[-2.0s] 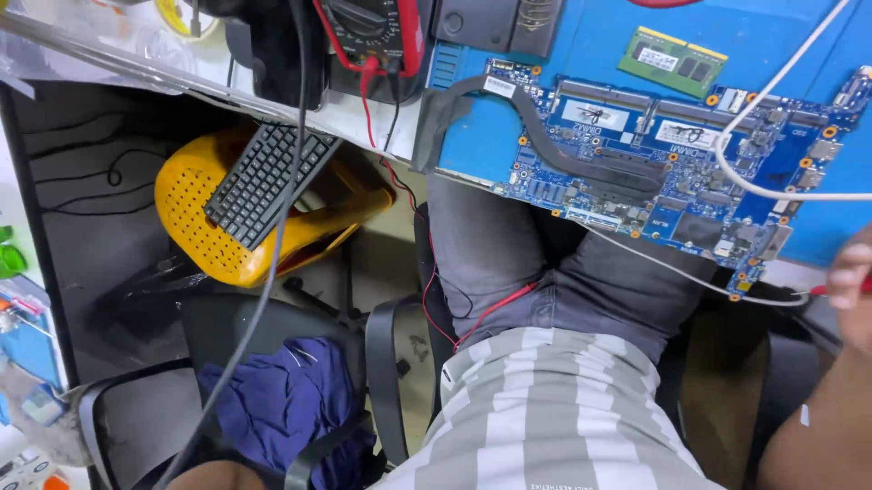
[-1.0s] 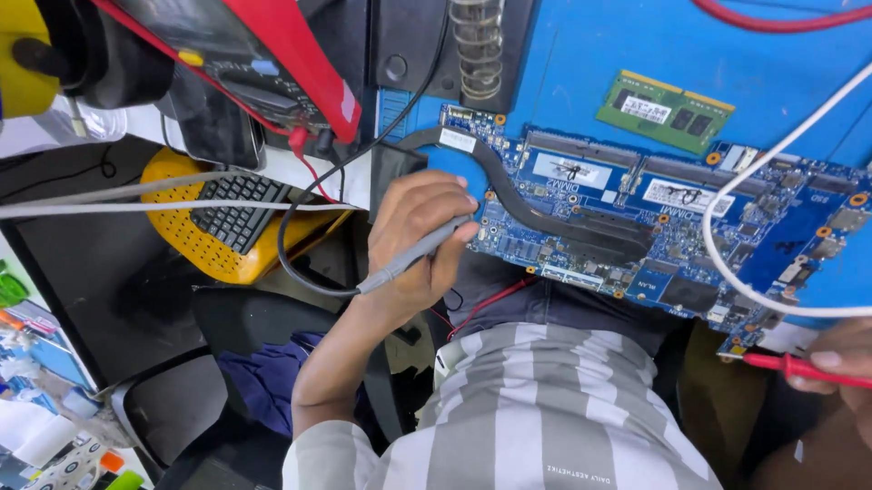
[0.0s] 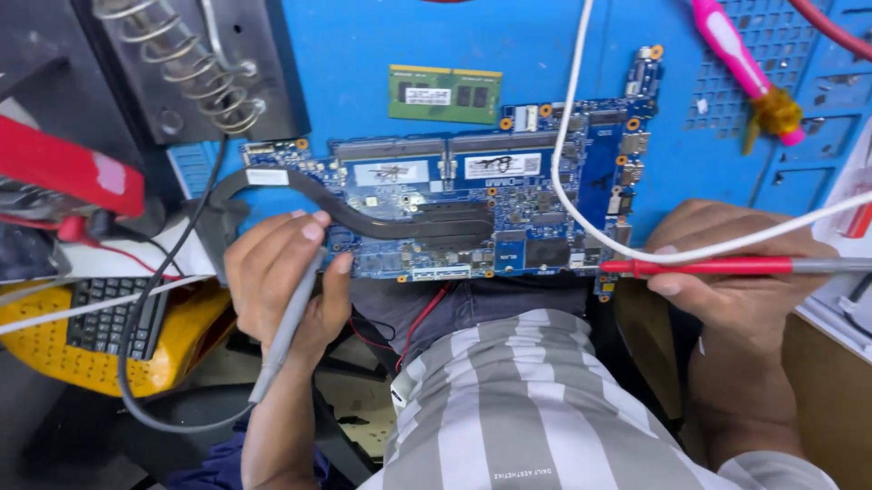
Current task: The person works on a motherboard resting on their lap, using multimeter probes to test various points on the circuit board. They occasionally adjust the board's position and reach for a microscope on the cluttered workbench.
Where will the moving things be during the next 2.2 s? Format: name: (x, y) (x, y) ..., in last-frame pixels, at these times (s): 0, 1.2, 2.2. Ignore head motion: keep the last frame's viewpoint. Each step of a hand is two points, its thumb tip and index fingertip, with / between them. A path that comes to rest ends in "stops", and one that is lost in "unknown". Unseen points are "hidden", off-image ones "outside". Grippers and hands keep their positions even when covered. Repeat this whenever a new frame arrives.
red multimeter probe: (743, 265) (767, 263) (758, 254)
grey multimeter probe: (290, 323) (274, 310) (282, 316)
blue laptop motherboard: (456, 201) (480, 197) (468, 198)
right hand: (640, 271)/(685, 283) (675, 258)/(655, 247) (636, 252)/(645, 229)

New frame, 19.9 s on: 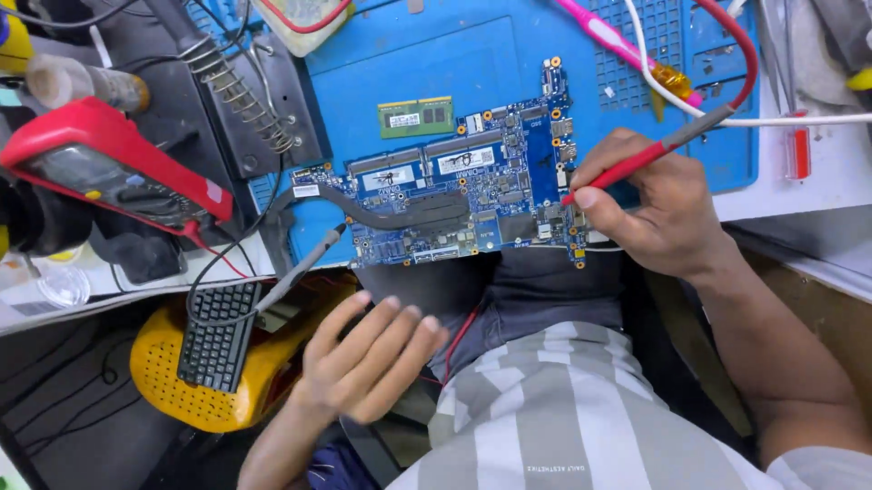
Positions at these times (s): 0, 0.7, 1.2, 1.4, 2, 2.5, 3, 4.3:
red multimeter probe: (640, 159) (639, 147) (685, 203) (667, 202) (616, 198) (680, 251) (657, 155) (582, 107)
blue laptop motherboard: (450, 191) (465, 185) (461, 190) (475, 192) (463, 191) (453, 192) (459, 184) (456, 190)
left hand: (453, 321)/(449, 313) (486, 257)/(462, 167) (493, 259)/(449, 156) (485, 258)/(440, 155) (485, 261)/(437, 149) (492, 258)/(439, 150) (493, 266)/(443, 157) (488, 268)/(440, 161)
right hand: (578, 193)/(576, 183) (577, 191)/(577, 184) (674, 213)/(657, 223) (646, 217)/(631, 218) (602, 221)/(589, 191) (641, 278)/(628, 260) (574, 194)/(562, 183) (527, 166)/(536, 172)

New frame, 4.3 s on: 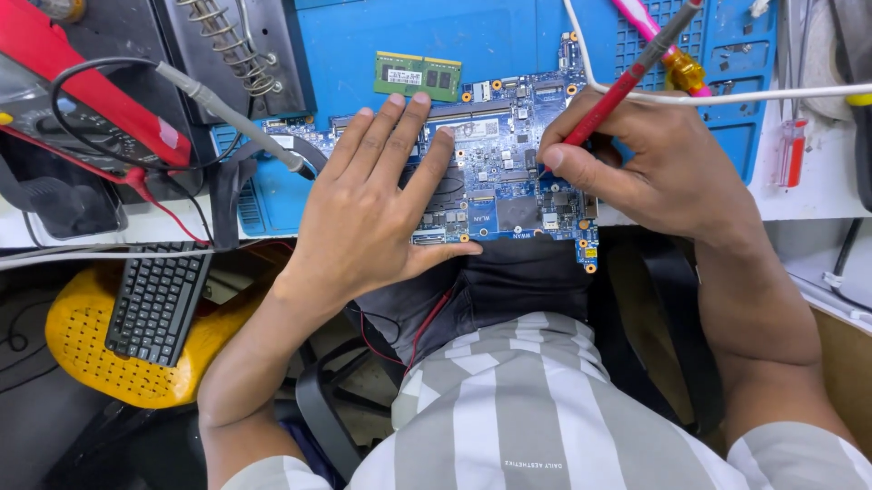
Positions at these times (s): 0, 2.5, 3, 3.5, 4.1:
red multimeter probe: (616, 93) hidden hidden (579, 120) (612, 19)
blue laptop motherboard: (466, 170) hidden hidden (496, 160) (491, 159)

